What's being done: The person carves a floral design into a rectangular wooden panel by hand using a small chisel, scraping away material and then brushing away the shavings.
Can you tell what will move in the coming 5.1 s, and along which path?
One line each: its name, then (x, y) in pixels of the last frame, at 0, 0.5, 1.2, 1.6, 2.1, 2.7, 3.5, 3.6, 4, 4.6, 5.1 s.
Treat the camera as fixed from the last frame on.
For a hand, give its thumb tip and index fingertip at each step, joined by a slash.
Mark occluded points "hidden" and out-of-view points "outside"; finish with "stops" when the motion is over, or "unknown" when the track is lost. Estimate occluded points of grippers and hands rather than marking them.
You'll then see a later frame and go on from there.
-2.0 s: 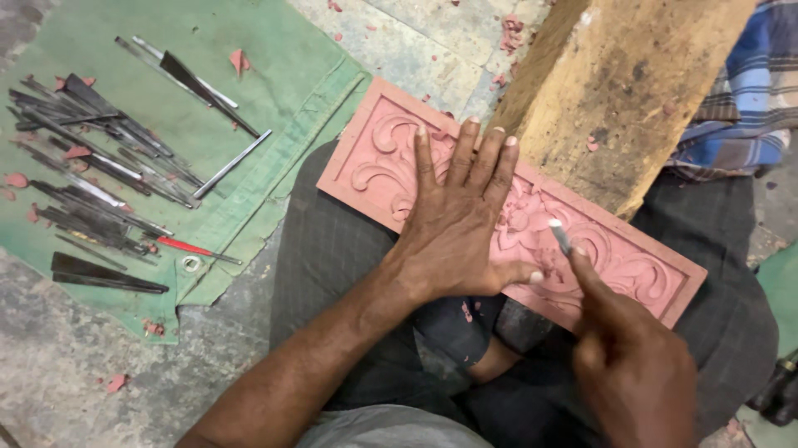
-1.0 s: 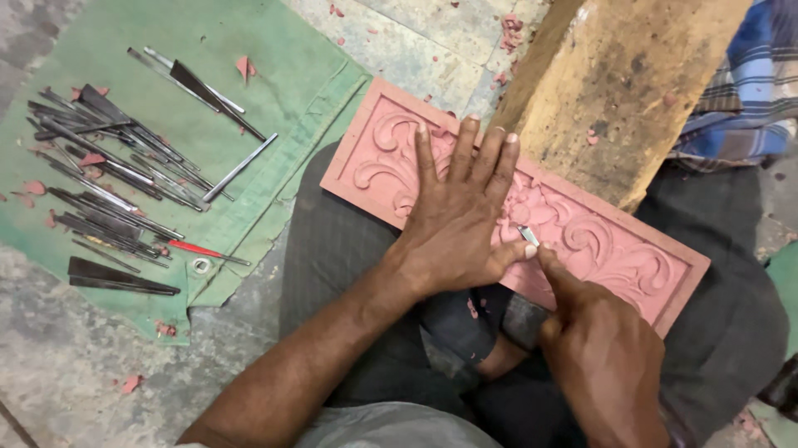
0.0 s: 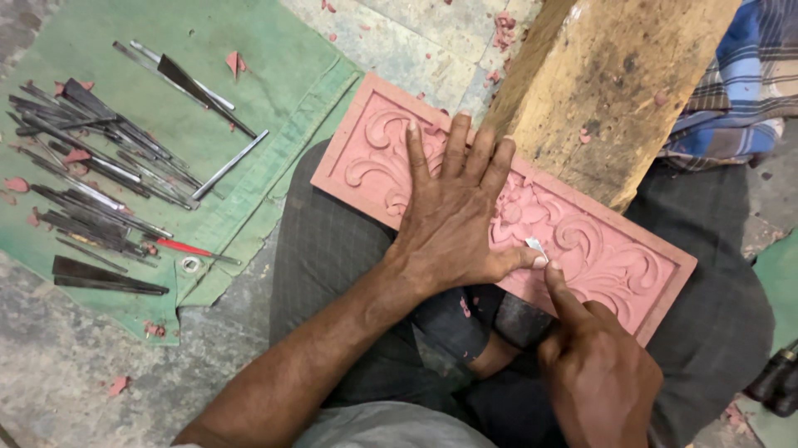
small chisel with dark wooden handle: (539, 250) (540, 246) (543, 251) (539, 250) (540, 242) (568, 229) (537, 242) (539, 237) (563, 225) (535, 237) (538, 245)
left hand: (540, 272)/(500, 139) (542, 254)/(497, 138) (541, 271)/(498, 137) (543, 271)/(499, 139) (546, 256)/(502, 139) (545, 270)/(495, 140) (542, 257)/(498, 139) (541, 254)/(499, 138) (545, 255)/(499, 136) (541, 251)/(505, 140) (544, 271)/(499, 136)
right hand: (561, 331)/(553, 270) (568, 315)/(552, 256) (559, 337)/(554, 271) (547, 340)/(550, 272) (567, 325)/(558, 259) (586, 322)/(577, 249) (559, 325)/(552, 258) (564, 318)/(553, 253) (589, 315)/(574, 247) (572, 303)/(556, 250) (578, 320)/(562, 252)

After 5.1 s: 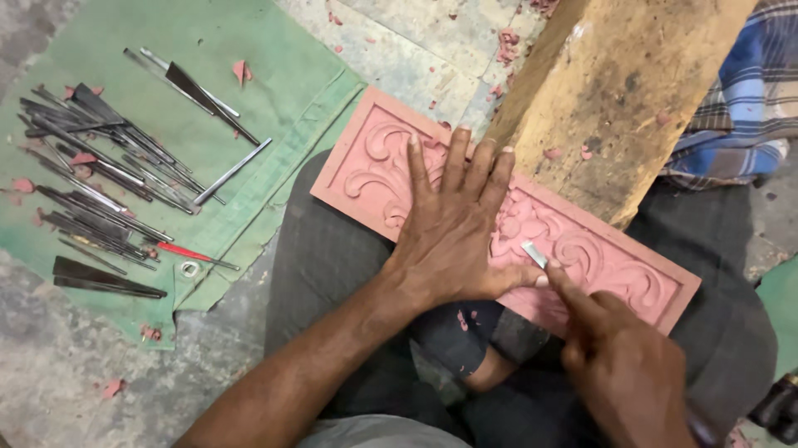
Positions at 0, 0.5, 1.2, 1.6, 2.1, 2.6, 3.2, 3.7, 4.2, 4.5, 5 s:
left hand: (543, 282)/(500, 147) (538, 272)/(502, 147) (541, 277)/(499, 143) (538, 263)/(498, 144) (542, 278)/(496, 144) (537, 274)/(499, 142) (535, 275)/(498, 142) (528, 262)/(498, 142) (533, 277)/(493, 143) (529, 268)/(494, 144) (531, 275)/(493, 142)
right hand: (577, 333)/(562, 264) (569, 323)/(550, 265) (559, 341)/(551, 277) (563, 315)/(551, 260) (575, 328)/(558, 265) (567, 319)/(548, 269) (572, 329)/(551, 273) (555, 318)/(537, 257) (564, 328)/(547, 276) (563, 318)/(542, 266) (562, 324)/(545, 271)

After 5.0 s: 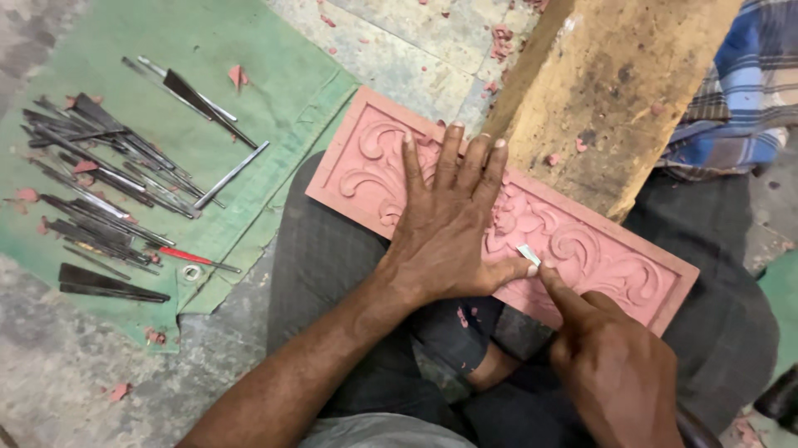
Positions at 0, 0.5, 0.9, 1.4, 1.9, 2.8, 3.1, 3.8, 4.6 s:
pink carved rectangular wooden panel: (499, 233) (499, 232) (499, 233) (503, 229) (501, 229) (501, 225) (503, 227) (495, 227) (481, 224)
small chisel with dark wooden handle: (531, 258) (543, 236) (534, 252) (544, 240) (533, 242) (525, 242) (532, 253) (519, 245) (539, 229)
left hand: (534, 275)/(493, 142) (532, 270)/(494, 143) (535, 267)/(496, 143) (541, 270)/(493, 141) (537, 262)/(500, 142) (521, 260)/(497, 144) (532, 272)/(500, 145) (518, 262)/(493, 146) (543, 241)/(484, 137)
right hand: (565, 323)/(548, 271) (580, 318)/(556, 253) (571, 320)/(552, 264) (583, 315)/(561, 253) (575, 305)/(554, 251) (556, 315)/(536, 255) (572, 322)/(554, 260) (551, 314)/(534, 259) (632, 268)/(587, 241)

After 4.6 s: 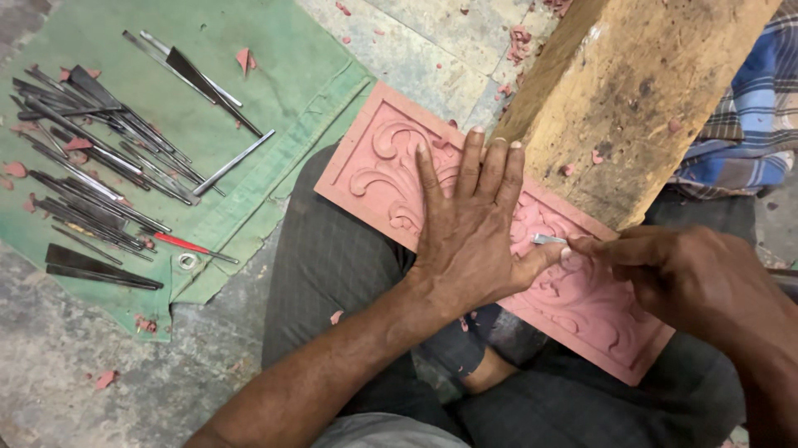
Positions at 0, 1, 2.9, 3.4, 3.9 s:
pink carved rectangular wooden panel: (501, 234) (504, 237) (543, 254) (607, 228) (550, 211)
small chisel with dark wooden handle: (552, 240) (555, 240) (560, 263) hidden hidden
left hand: (563, 254)/(510, 146) (565, 257)/(513, 148) (552, 282)/(523, 151) (475, 155)/(483, 130) (570, 295)/(576, 257)
right hand: (645, 284)/(600, 254) (635, 293)/(593, 246) (605, 324)/(588, 283) unknown

